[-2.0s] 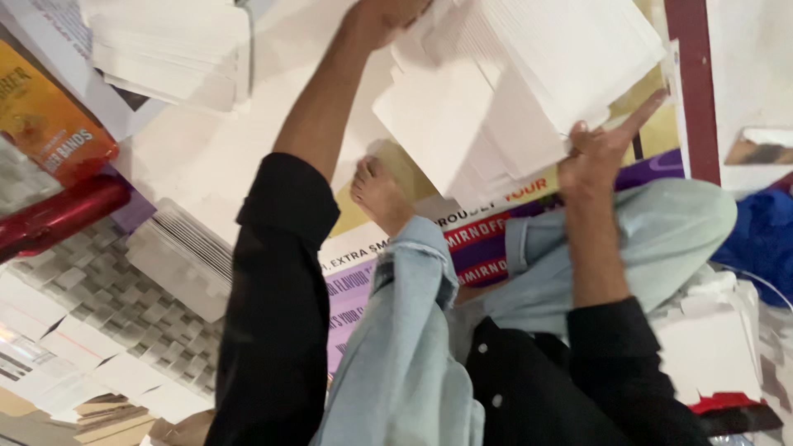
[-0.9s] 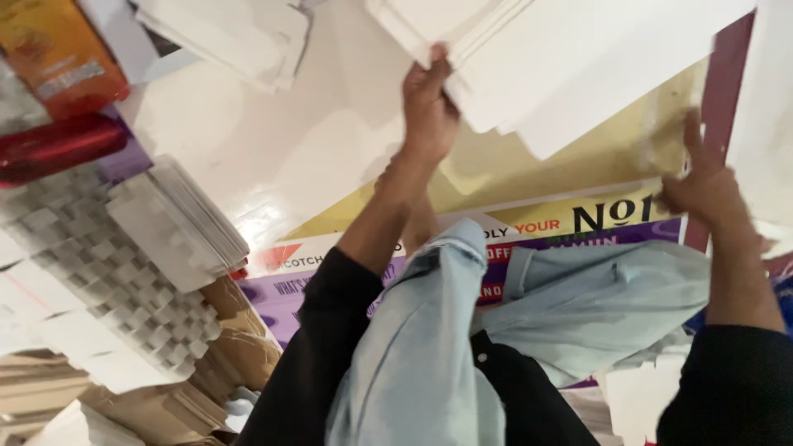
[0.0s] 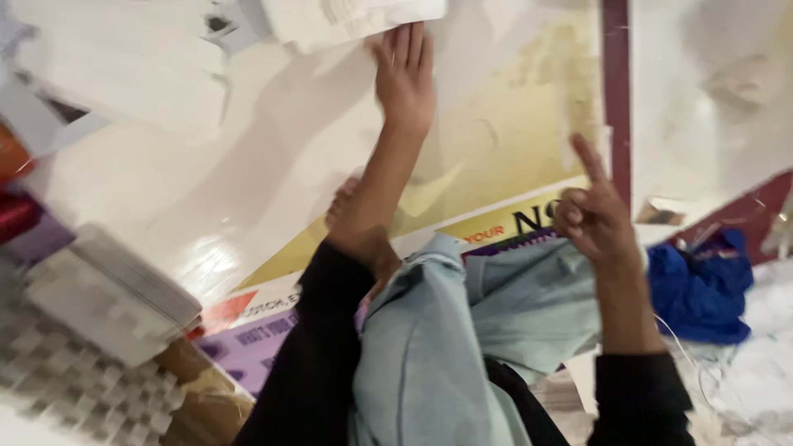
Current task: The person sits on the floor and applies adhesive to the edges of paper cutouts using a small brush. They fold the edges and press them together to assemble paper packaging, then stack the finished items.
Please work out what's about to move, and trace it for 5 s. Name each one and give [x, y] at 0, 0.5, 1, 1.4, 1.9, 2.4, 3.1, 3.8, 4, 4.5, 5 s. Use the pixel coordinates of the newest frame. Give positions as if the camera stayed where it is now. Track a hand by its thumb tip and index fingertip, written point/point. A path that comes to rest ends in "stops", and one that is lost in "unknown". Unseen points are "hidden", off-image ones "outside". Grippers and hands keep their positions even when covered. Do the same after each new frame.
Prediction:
thick stack of white paper cutouts: [642, 366] [642, 366] [642, 366] [642, 366] [639, 335] [635, 342] [664, 262] [559, 226] [564, 212] [527, 182] [553, 179]
left hand: [381, 46]/[400, 19] [515, 131]/[526, 131] [520, 106]/[526, 72] [544, 152]/[553, 110] [530, 209]/[553, 178] [532, 206]/[556, 174] [626, 238]/[648, 207] [526, 207]/[541, 192] [530, 210]/[553, 185] [508, 189]/[525, 162] [536, 178]/[532, 160]
right hand: [579, 199]/[579, 143] [496, 223]/[501, 206] [662, 339]/[691, 332] [636, 344]/[698, 338] [636, 338]/[686, 334] [637, 340]/[682, 343] [672, 290]/[717, 270] [578, 231]/[605, 205] [597, 253]/[642, 232] [562, 194]/[570, 178] [584, 207]/[581, 205]

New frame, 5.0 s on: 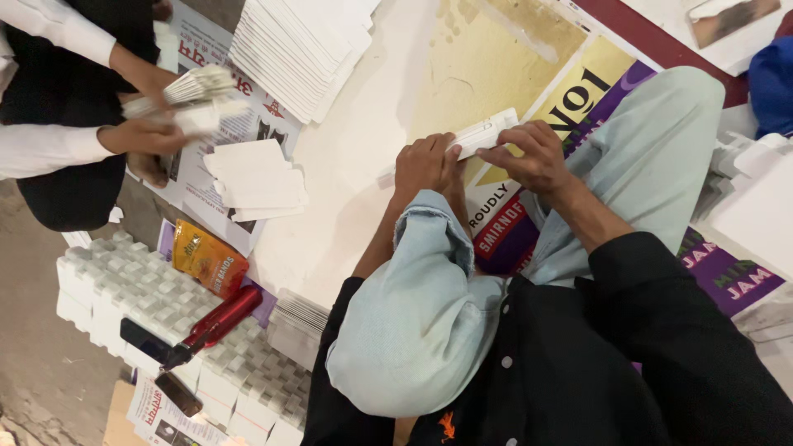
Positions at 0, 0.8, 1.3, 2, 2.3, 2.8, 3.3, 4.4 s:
thick stack of white paper cutouts: [458, 144] [459, 145] [452, 143] [457, 139] [409, 128] [434, 108] [435, 94] [442, 122]
thin bunch of white paper cutouts: hidden hidden [775, 199] outside stops
left hand: [456, 150]/[451, 137] [458, 146]/[452, 137] [444, 156]/[443, 140] [448, 167]/[444, 141] [425, 159]/[411, 137] [419, 120]/[387, 109] [420, 111]/[386, 99] [409, 151]/[387, 131]
right hand: [495, 148]/[480, 152] [492, 158]/[481, 159] [770, 240]/[774, 235] [490, 182]/[509, 139] [441, 145]/[446, 117] [424, 134]/[428, 111] [444, 135]/[447, 123] [490, 110]/[487, 89]

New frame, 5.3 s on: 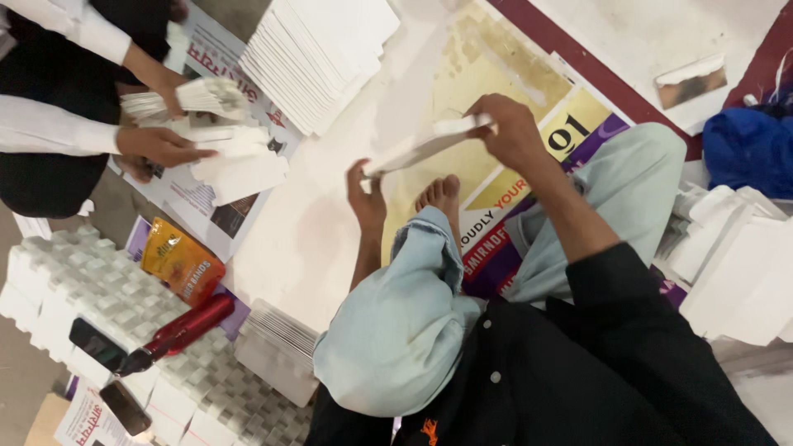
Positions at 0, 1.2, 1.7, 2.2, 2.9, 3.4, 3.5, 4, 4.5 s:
thick stack of white paper cutouts: [424, 147] [446, 149] [425, 134] [440, 140] [438, 146] [446, 147] [445, 146] [439, 143] [434, 145]
left hand: [387, 174]/[375, 160] [443, 159]/[435, 145] [426, 139]/[417, 144] [419, 157]/[424, 160] [427, 177]/[394, 128] [429, 183]/[397, 137] [430, 179]/[398, 134] [457, 180]/[415, 128] [451, 183]/[434, 133]
right hand: [466, 137]/[464, 124] [482, 138]/[485, 120] [446, 138]/[464, 138] [457, 137]/[466, 135] [458, 144]/[472, 123] [460, 148]/[481, 122] [458, 150]/[482, 125] [456, 148]/[472, 122] [455, 141]/[471, 119]

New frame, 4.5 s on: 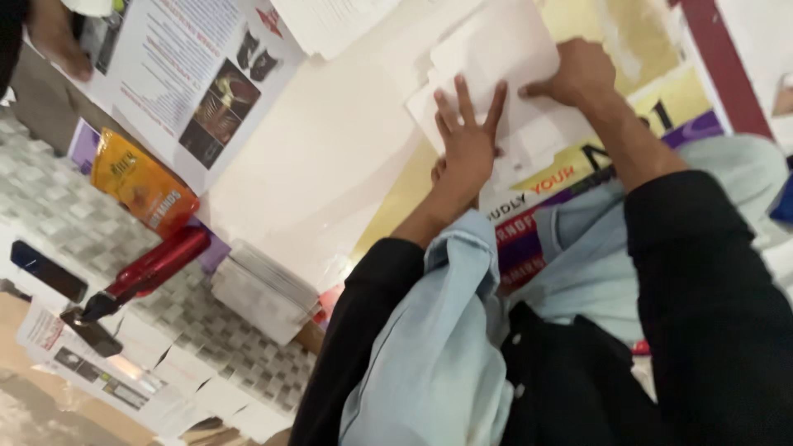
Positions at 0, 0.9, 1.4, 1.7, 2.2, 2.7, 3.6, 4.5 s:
thick stack of white paper cutouts: [493, 87] [496, 85] [496, 97] [502, 95] [497, 94] [493, 85] [503, 87] [517, 79]
left hand: [500, 141]/[504, 77] [492, 155]/[519, 95] [514, 151]/[517, 96] [565, 89]/[578, 33] [561, 83]/[576, 27] [518, 130]/[502, 79] [480, 103]/[442, 64] [445, 96]/[424, 81]
right hand: [521, 85]/[550, 58] [532, 87]/[560, 61] [537, 95]/[567, 72] [583, 104]/[589, 120] [577, 104]/[588, 115] [538, 81]/[554, 73] [548, 85]/[565, 74] [511, 122]/[532, 115]

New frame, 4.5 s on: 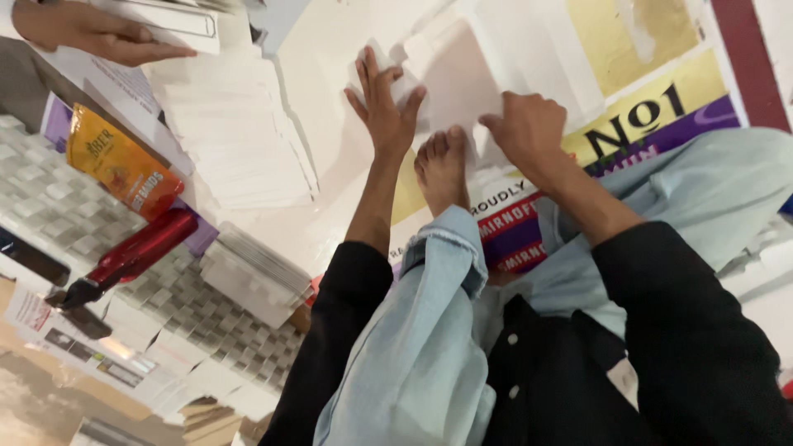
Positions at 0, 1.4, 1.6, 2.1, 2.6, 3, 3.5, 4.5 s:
left hand: [423, 92]/[402, 76] [413, 91]/[398, 82] [412, 92]/[397, 82] [410, 92]/[397, 81] [411, 92]/[397, 81] [412, 94]/[396, 81] [404, 119]/[390, 122] [401, 118]/[391, 135]
right hand: [488, 121]/[511, 113] [482, 143]/[498, 154] [480, 144]/[499, 154] [486, 139]/[492, 149] [498, 137]/[508, 139] [478, 129]/[492, 143] [473, 130]/[449, 84] [470, 132]/[444, 87]

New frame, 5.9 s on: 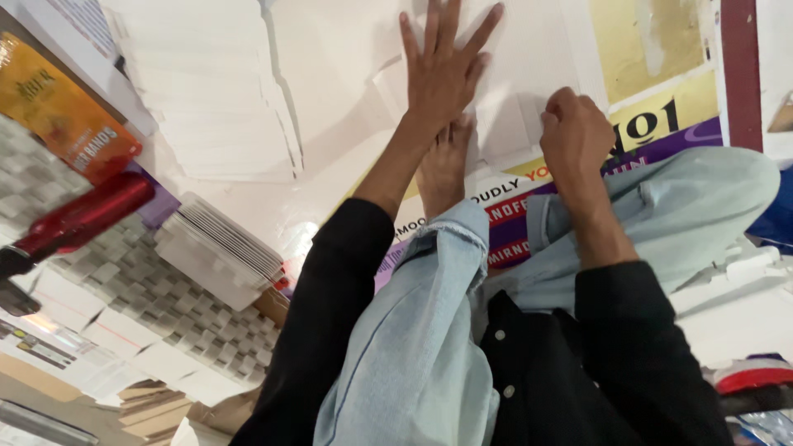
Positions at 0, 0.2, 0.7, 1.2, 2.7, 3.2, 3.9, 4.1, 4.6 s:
thick stack of white paper cutouts: [506, 72] [503, 74] [506, 75] [509, 76] [529, 62] [532, 62] [524, 60] [524, 64] [522, 67]
left hand: [486, 53]/[492, 11] [505, 52]/[503, 2] [505, 54]/[504, 4] [532, 73]/[541, 18] [473, 100]/[558, 51] [476, 103]/[560, 51] [474, 103]/[525, 23] [480, 67]/outside [478, 37]/outside
right hand: [535, 116]/[542, 115] [526, 109]/[534, 116] [533, 114]/[546, 122] [534, 123]/[552, 139] [611, 100]/[604, 124] [615, 100]/[608, 118] [535, 119]/[543, 114] [536, 122]/[541, 120] [520, 126]/[523, 144]

